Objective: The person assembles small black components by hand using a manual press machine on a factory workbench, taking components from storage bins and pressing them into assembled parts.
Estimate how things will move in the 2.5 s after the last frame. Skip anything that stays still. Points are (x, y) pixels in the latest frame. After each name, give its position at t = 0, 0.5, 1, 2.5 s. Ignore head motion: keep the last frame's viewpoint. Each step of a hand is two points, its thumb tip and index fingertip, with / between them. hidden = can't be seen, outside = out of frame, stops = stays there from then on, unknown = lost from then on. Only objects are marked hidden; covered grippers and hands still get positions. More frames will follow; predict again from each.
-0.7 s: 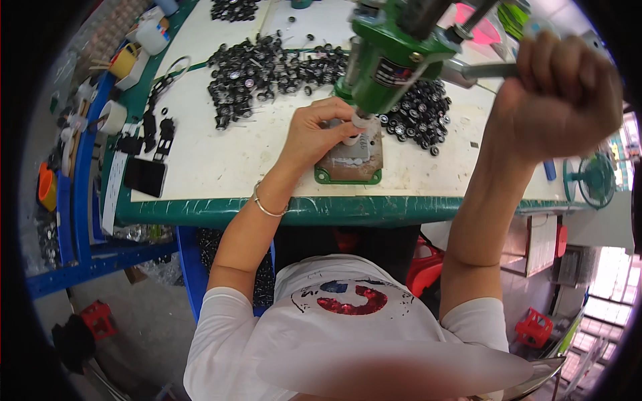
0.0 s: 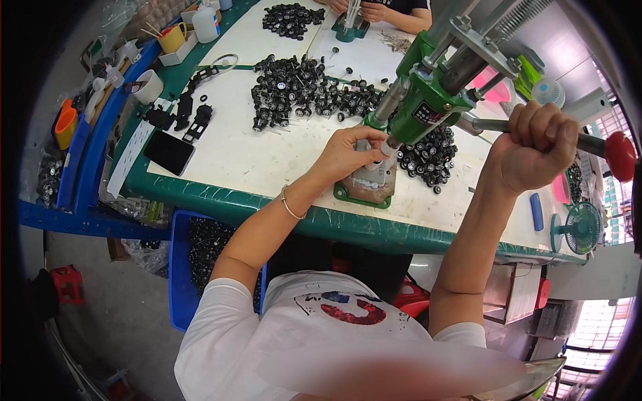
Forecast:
metal press lever with red knob: (522, 128) (493, 75) (486, 85) (486, 85)
black wheel and axle assembly: (375, 153) (357, 128) hidden hidden
black toy wheel with axle: hidden hidden (321, 108) (365, 140)
small black toy wheel: hidden hidden (410, 144) (373, 157)
left hand: (383, 158)/(387, 142) (360, 125)/(362, 120) (321, 113)/(323, 103) (361, 150)/(362, 147)
right hand: (570, 119)/(549, 141) (507, 21)/(495, 24) (416, 146)/(413, 136) (377, 163)/(379, 153)

